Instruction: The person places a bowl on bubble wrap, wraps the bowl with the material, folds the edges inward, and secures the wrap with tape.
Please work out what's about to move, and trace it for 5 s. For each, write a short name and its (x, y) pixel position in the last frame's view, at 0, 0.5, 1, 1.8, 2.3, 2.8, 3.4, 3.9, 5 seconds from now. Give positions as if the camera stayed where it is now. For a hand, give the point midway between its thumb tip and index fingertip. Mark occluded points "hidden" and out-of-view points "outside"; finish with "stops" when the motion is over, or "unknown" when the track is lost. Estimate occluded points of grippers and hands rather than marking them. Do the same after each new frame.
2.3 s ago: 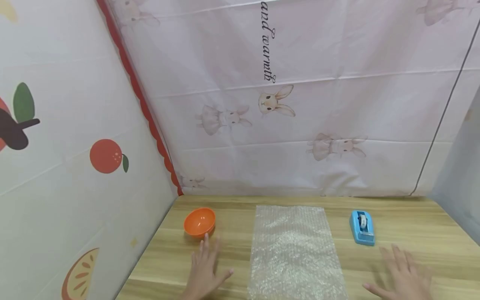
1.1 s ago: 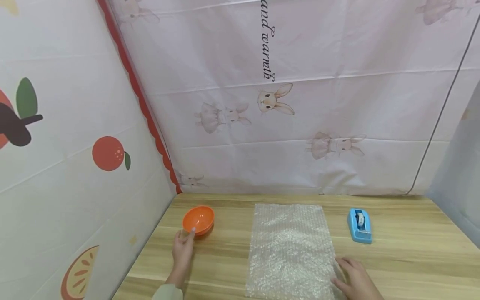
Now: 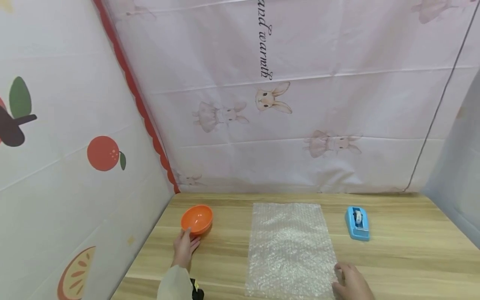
orange plastic bowl: (197, 219) (199, 218) (202, 219) (222, 210) (235, 210) (250, 216) (273, 224) (285, 230) (290, 231)
left hand: (182, 228) (186, 226) (191, 229) (210, 220) (223, 220) (237, 225) (258, 230) (269, 236) (274, 238)

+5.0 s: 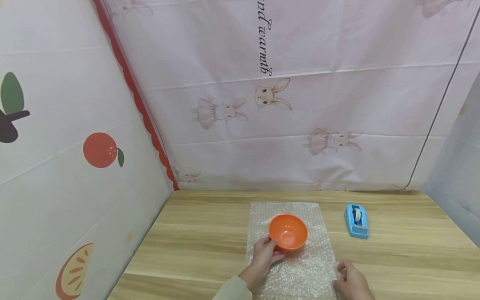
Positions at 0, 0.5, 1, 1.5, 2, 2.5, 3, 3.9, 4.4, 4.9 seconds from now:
clear bubble wrap sheet: (289, 248) (290, 248) (290, 248) (289, 247) (288, 245) (285, 239) (284, 238) stops
left hand: (272, 239) (272, 239) (272, 239) (269, 236) (269, 236) (271, 236) (269, 237) (270, 238) (267, 238) (261, 250)
right hand: (331, 277) (333, 273) (330, 280) (327, 272) (318, 248) (306, 234) (298, 229) (287, 241) (289, 244) (290, 244)

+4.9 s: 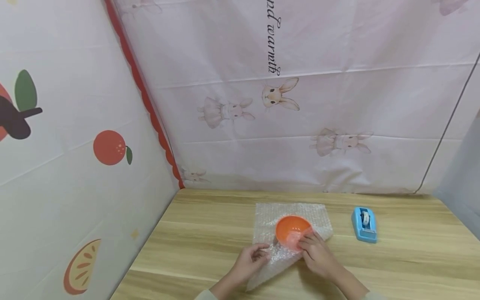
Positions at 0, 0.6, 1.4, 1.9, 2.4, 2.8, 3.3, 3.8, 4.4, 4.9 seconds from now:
clear bubble wrap sheet: (289, 238) (288, 237) (290, 234) (291, 234) (291, 231) (292, 230) stops
left hand: (266, 251) (257, 276) (260, 264) (268, 254) (280, 246) (286, 235) (288, 228) (289, 225) (287, 224) (286, 233)

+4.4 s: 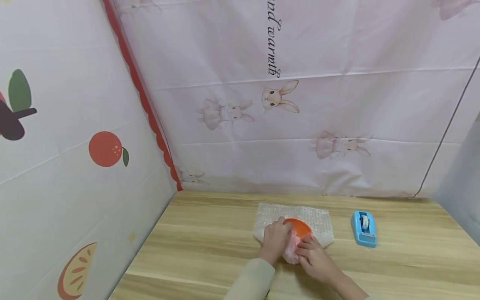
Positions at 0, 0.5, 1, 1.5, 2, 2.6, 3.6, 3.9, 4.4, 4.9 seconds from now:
left hand: (287, 228) (286, 237) (287, 244) (287, 247) (288, 258) (289, 255) (290, 258) (290, 261) stops
right hand: (293, 253) (292, 252) (292, 253) (293, 254) (292, 253) (298, 243) (333, 228) (334, 230) (327, 223) (321, 218)

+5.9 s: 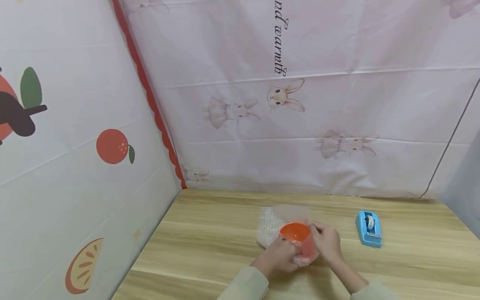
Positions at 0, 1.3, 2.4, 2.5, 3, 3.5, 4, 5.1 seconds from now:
right hand: (305, 223) (299, 247) (299, 255) stops

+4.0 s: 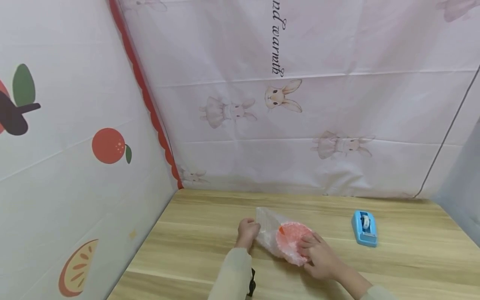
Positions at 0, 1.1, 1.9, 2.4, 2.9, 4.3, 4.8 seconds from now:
clear bubble wrap sheet: (287, 238) (286, 237) (287, 238) (293, 240) stops
left hand: (253, 223) (260, 222) (265, 214) (281, 229) (279, 240) (286, 248) (288, 243)

